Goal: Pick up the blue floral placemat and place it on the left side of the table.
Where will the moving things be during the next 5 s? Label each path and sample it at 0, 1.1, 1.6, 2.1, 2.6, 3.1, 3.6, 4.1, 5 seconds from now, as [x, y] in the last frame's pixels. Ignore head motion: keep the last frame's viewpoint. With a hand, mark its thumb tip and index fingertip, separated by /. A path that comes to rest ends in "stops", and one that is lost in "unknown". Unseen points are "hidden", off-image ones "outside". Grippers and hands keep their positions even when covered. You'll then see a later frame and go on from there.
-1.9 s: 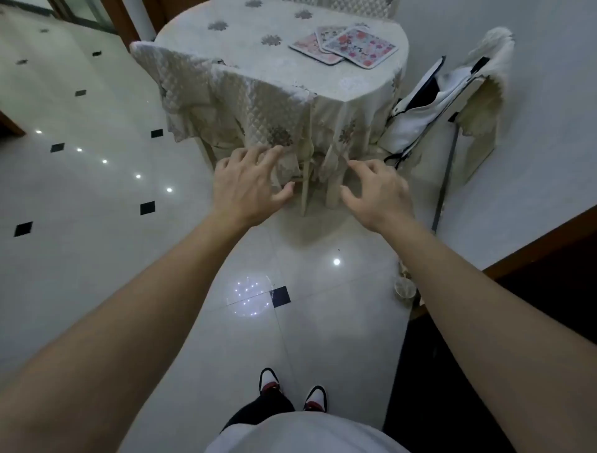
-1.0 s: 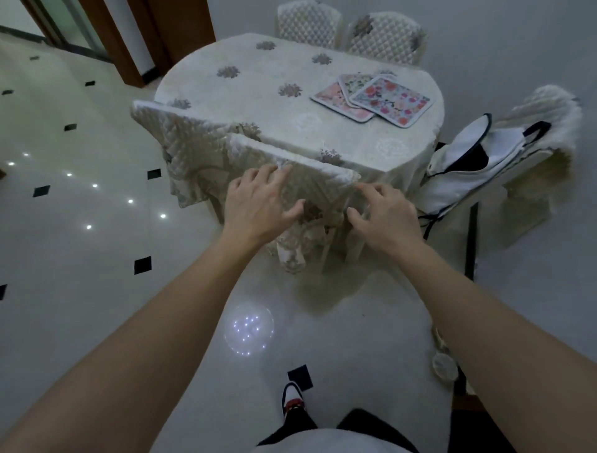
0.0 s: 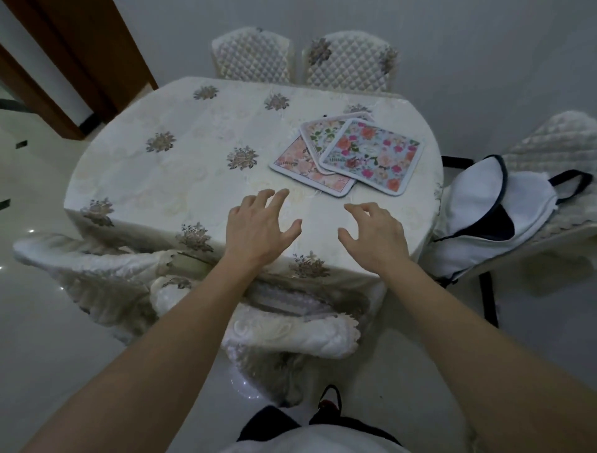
blue floral placemat: [370, 155] [369, 149] [369, 160] [363, 163] [340, 164] [275, 178] [128, 237] outside [66, 164]
left hand: [298, 220]/[283, 190] [341, 137]/[329, 145] [350, 138]/[335, 140] [341, 144]/[336, 145] [306, 145]/[303, 143] [229, 171]/[224, 173] [56, 257]/[48, 257] outside [5, 157]/[7, 158]
right hand: [342, 229]/[349, 208] [396, 154]/[409, 149] [403, 162]/[418, 168] [404, 156]/[403, 160] [386, 155]/[385, 159] [319, 152]/[318, 155] [168, 190]/[172, 195] outside/[5, 225] [101, 143]/[109, 147]

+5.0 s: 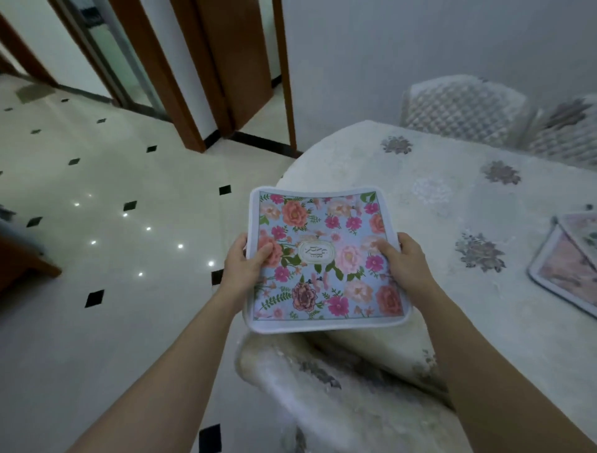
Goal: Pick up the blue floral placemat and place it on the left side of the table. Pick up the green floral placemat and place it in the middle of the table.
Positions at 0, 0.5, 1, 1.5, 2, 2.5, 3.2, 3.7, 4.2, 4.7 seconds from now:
blue floral placemat: [321, 256] [381, 260] [384, 270] stops
left hand: [271, 245]/[265, 243] [345, 233]/[342, 233] [352, 243]/[344, 248] [345, 250]/[335, 252] [381, 263]/[385, 245] [362, 255]/[356, 231] [401, 262]/[401, 246] [510, 368]/[526, 337] outside outside
right hand: [379, 240]/[379, 242] [437, 261]/[439, 265] [432, 273]/[437, 282] [431, 285]/[441, 298] [382, 266]/[394, 252] [412, 281]/[441, 268] [466, 298]/[495, 291] [575, 439]/outside outside unknown

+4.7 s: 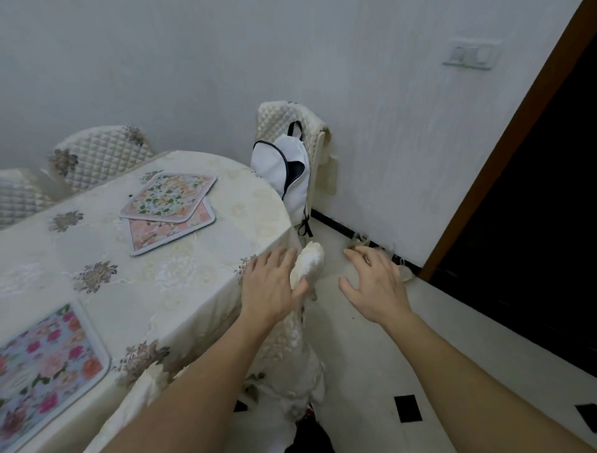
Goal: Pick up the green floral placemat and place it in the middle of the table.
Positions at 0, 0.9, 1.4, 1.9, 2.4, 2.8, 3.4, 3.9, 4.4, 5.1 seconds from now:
green floral placemat: [170, 196] [170, 196] [170, 196] [171, 199] [175, 205] [176, 200] [178, 198] [140, 236] [32, 409] outside
left hand: [303, 278]/[291, 259] [232, 215]/[219, 209] [181, 210]/[164, 214] [149, 205]/[133, 218] [145, 195]/[142, 215] [154, 201]/[141, 205] [146, 200]/[138, 201] [104, 252]/[84, 255] outside outside
right hand: [343, 278]/[348, 255] [257, 201]/[257, 192] [219, 192]/[217, 188] [195, 172]/[194, 164] [187, 179]/[188, 171] [184, 173]/[189, 175] [193, 171]/[195, 170] [159, 199]/[159, 197] [55, 329]/[61, 327] outside

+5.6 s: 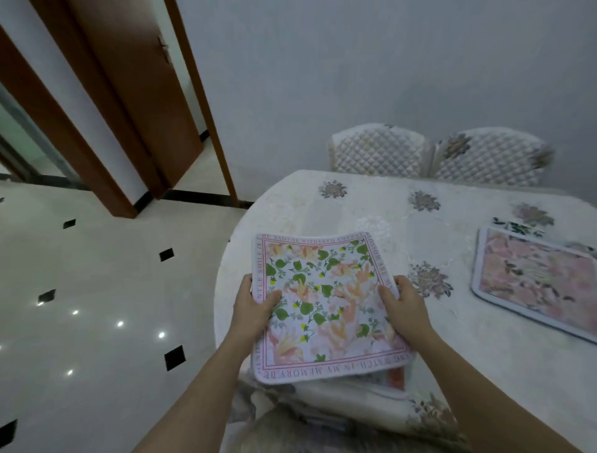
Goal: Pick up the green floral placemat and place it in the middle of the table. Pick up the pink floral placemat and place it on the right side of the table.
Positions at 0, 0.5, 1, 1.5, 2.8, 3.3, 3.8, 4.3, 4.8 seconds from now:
green floral placemat: [324, 304] [359, 253] [375, 217] [379, 209] stops
left hand: [277, 293]/[270, 284] [324, 238]/[319, 231] [352, 205]/[348, 198] [354, 199]/[349, 194] [358, 208]/[350, 194] [366, 219]/[361, 206] [354, 255]/[348, 233] [371, 286]/[361, 253] [492, 388]/[489, 336]
right hand: [381, 287]/[382, 289] [409, 247]/[411, 251] [413, 213]/[414, 217] [411, 206]/[417, 210] [405, 215]/[423, 206] [393, 218]/[400, 205] [374, 257]/[385, 239] [398, 288]/[409, 263] [534, 409]/[563, 377]

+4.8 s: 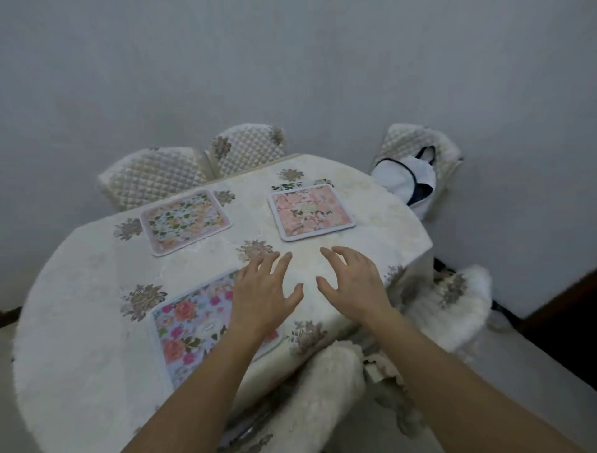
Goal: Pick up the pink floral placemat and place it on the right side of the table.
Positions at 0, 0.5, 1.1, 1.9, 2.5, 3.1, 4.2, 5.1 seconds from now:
pink floral placemat: [311, 211] [311, 211] [311, 211] [311, 211] [311, 211] [309, 221] [344, 252] [339, 269]
left hand: [300, 284]/[286, 257] [444, 316]/[432, 284] [569, 266]/[542, 243] [379, 216]/[359, 205] [317, 209]/[301, 206] [294, 215]/[276, 216] [317, 239]/[317, 245] [312, 260]/[311, 266]
right hand: [320, 278]/[325, 253] [482, 322]/[489, 296] outside [411, 204]/[403, 191] [355, 200]/[350, 191] [341, 203]/[345, 202] [375, 220]/[374, 220] [370, 233]/[367, 231]

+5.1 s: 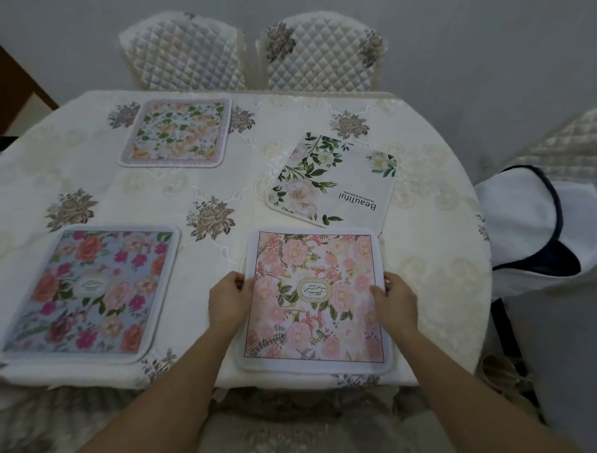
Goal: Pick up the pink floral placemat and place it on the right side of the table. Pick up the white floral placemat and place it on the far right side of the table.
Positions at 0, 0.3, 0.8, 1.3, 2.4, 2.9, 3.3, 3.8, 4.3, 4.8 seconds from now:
white floral placemat: [334, 184] [334, 184] [334, 184] [334, 184] [334, 184] [334, 184] [338, 185] [333, 191] [333, 161] [335, 160]
left hand: [250, 278]/[247, 284] [251, 279]/[248, 286] [266, 277]/[257, 260] [298, 265]/[288, 237] [289, 261]/[274, 230] [310, 203]/[291, 179] [305, 176]/[285, 167] [300, 164]/[282, 161] [295, 137]/[286, 145] [289, 133]/[285, 141]
right hand: [375, 286]/[378, 277] [373, 285]/[377, 277] [354, 278]/[358, 259] [317, 265]/[334, 237] [380, 260]/[395, 234] [387, 220]/[400, 196] [388, 198]/[398, 196] [383, 184]/[396, 193] [384, 149]/[388, 149] [395, 130]/[394, 141]

